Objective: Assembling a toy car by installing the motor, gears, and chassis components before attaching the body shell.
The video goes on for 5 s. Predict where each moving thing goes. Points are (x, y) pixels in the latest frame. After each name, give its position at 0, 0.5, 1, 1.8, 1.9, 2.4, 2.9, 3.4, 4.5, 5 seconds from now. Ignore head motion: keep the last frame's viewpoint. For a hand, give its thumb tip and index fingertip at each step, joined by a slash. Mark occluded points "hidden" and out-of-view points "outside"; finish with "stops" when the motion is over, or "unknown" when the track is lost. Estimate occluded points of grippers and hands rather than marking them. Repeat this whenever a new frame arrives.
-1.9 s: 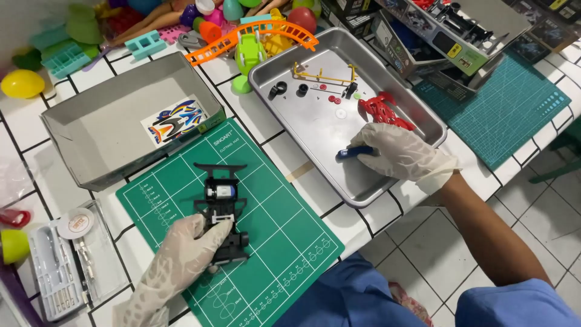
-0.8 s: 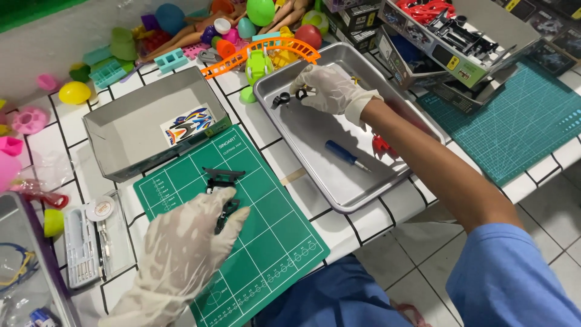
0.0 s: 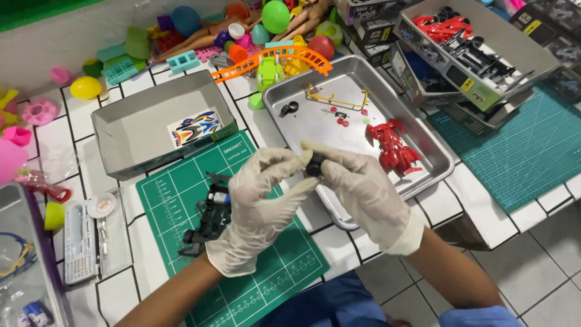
black toy wheel tire: (317, 163) (274, 244) (280, 246) (266, 255) (266, 259) (270, 261) (315, 232) (340, 185) stops
black toy wheel tire: (293, 106) (293, 106) (293, 106) (293, 106) (293, 106) (293, 106) (293, 106) (293, 106) (284, 254) (257, 250)
black wheel hub: (311, 170) (261, 250) (277, 245) hidden hidden hidden hidden hidden hidden hidden
black wheel hub: (285, 111) (285, 111) (285, 111) (285, 111) (285, 111) (285, 111) (285, 111) hidden (267, 249) (242, 248)
left hand: (320, 180)/(304, 160) (263, 259)/(251, 236) (282, 270)/(269, 230) (259, 261)/(261, 246) (253, 265)/(258, 253) (264, 268)/(260, 259) (277, 269)/(240, 245) (295, 141)/(287, 133) (279, 262)/(260, 254) (253, 263)/(245, 246)
right hand: (322, 167)/(310, 144) (273, 257)/(272, 232) (278, 261)/(282, 237) (267, 263)/(266, 240) (266, 268)/(265, 244) (272, 266)/(271, 248) (307, 240)/(322, 198) (339, 161)/(336, 143) (282, 261)/(281, 236) (251, 258)/(253, 234)

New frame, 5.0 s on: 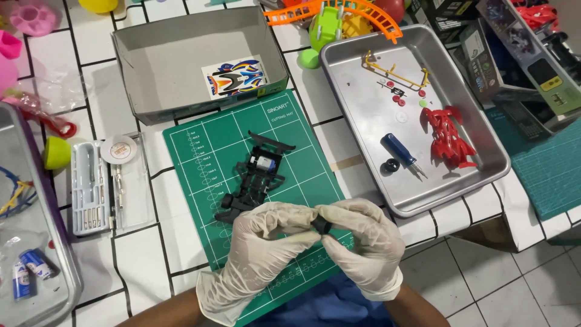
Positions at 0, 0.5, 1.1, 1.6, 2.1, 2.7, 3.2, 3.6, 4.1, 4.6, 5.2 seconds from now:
black toy wheel tire: (322, 224) (327, 236) (330, 238) (371, 255) (441, 283) (420, 147) (422, 147) (424, 146) (424, 146) (424, 146) (423, 138)
small black plastic clip: (397, 91) (397, 91) (397, 91) (397, 91) (397, 91) (397, 91) (397, 91) (396, 92) (412, 106) (420, 134) (421, 137)
left hand: (321, 239)/(315, 219) (331, 245)/(319, 228) (331, 249)/(323, 234) (363, 270)/(352, 266) (293, 298)/(292, 279) (337, 274)/(349, 235) (310, 274)/(322, 252) (291, 297)/(302, 267) (292, 290)/(301, 253) (278, 274)/(279, 232) (396, 99)/(393, 96)
right hand: (322, 233)/(329, 209) (332, 241)/(337, 207) (335, 245)/(340, 221) (387, 269)/(371, 235) (426, 293)/(418, 253) (412, 150)/(403, 132) (419, 142)/(408, 120) (401, 97)/(394, 84) (422, 117)/(409, 108) (432, 139)/(416, 126) (417, 144)/(406, 126)

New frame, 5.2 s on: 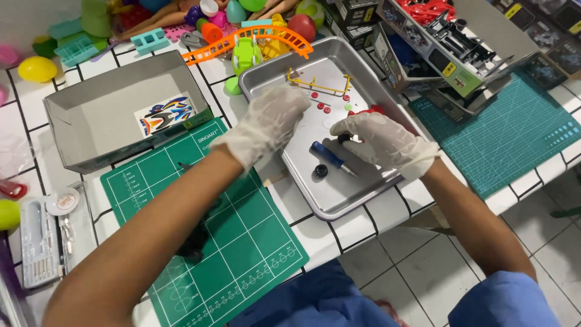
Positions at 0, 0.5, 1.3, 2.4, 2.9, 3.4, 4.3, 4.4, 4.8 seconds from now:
black toy wheel tire: (344, 137) (381, 164) (387, 174) (310, 203) (254, 241) (256, 239) (251, 251) stops
thin metal axle: (318, 102) (318, 102) (304, 105) (263, 243) (250, 262) (253, 250) (250, 259) stops
left hand: (305, 107)/(305, 104) (304, 99)/(307, 100) (291, 99)/(290, 101) (253, 243)/(265, 248) (249, 270)/(250, 278) (256, 262)/(252, 255) (255, 266)/(253, 275) (253, 266)/(251, 271) (252, 271)/(247, 264)
right hand: (341, 144)/(328, 129) (385, 171)/(384, 149) (393, 180)/(382, 160) (316, 211)/(315, 195) (260, 248)/(252, 230) (260, 245)/(254, 230) (254, 257)/(251, 239) (253, 259)/(250, 241) (250, 261)/(245, 242)

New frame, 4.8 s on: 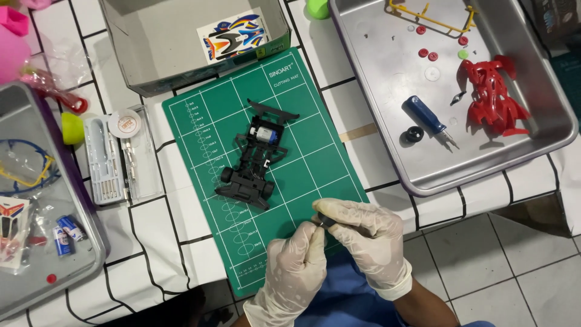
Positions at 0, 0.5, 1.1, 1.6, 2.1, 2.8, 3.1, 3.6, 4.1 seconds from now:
black toy car chassis: (257, 155) (257, 157) (264, 165) (248, 166) (248, 170) (252, 178) (261, 183) (266, 188) (270, 192)
black toy wheel tire: (326, 220) (343, 196) (352, 188) (326, 188) (326, 181) (325, 184) (319, 176) (310, 176) (306, 179)
thin metal axle: (321, 225) (319, 191) (325, 172) (295, 174) (298, 168) (296, 171) (292, 166) (286, 169) (281, 170)
left hand: (319, 234)/(316, 226) (265, 163)/(233, 140) (285, 167)/(273, 119) (259, 157)/(257, 158) (261, 165)/(268, 151) (267, 173)/(273, 162) (273, 170)/(277, 169) (275, 177)/(282, 173) (275, 177)/(277, 183)
right hand: (326, 226)/(323, 205) (340, 209)/(340, 185) (347, 197)/(349, 174) (323, 197)/(321, 172) (323, 191)/(325, 166) (322, 194)/(319, 172) (315, 189)/(316, 161) (308, 188)/(312, 163) (305, 189)/(306, 166)

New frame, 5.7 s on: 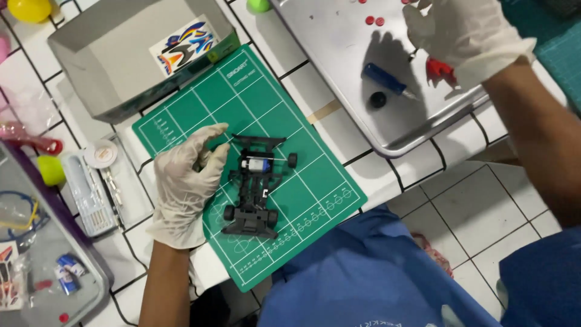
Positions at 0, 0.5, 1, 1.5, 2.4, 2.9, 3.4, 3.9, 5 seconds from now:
black toy wheel tire: (292, 160) (292, 160) (292, 160) (292, 160) (290, 161) (285, 159) (286, 153) (281, 149) (292, 159)
thin metal axle: (269, 159) (269, 159) (269, 159) (269, 159) (265, 156) (261, 152) (261, 146) (256, 141) (265, 154)
small light green gear: hidden hidden hidden (319, 234) (243, 153) (249, 157) (242, 151) stops
left hand: (227, 143)/(223, 133) (231, 146)/(229, 135) (214, 145)/(209, 133) (315, 234)/(316, 224) (240, 156)/(238, 152) (246, 150)/(239, 153) (240, 148)/(236, 155) (238, 144)/(235, 151) (243, 151)/(235, 143)

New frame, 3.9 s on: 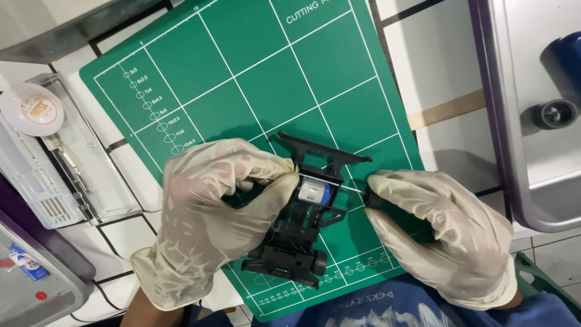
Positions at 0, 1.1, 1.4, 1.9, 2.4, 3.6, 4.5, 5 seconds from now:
black toy car chassis: (302, 213) (303, 213) (303, 214) (304, 216) (306, 218) (305, 222) (313, 221) (308, 220)
black toy wheel tire: (372, 197) (371, 190) (369, 187) (364, 185) (373, 194) (360, 188) stops
thin metal axle: (336, 185) (331, 180) (330, 179) (324, 180) (335, 189) (324, 182) (320, 184) (318, 186)
left hand: (295, 172)/(285, 177) (296, 175)/(286, 161) (293, 180)/(286, 165) (288, 177)/(279, 169) (281, 176)/(259, 198) (288, 185)/(264, 190) (207, 187)/(219, 201) (274, 175)/(263, 189)
right hand: (370, 206)/(433, 197) (368, 201)/(379, 173) (368, 197)/(375, 168) (369, 192)/(387, 172) (370, 208)/(382, 182) (368, 197)/(393, 177) (360, 198)/(368, 169) (362, 200)/(373, 168)

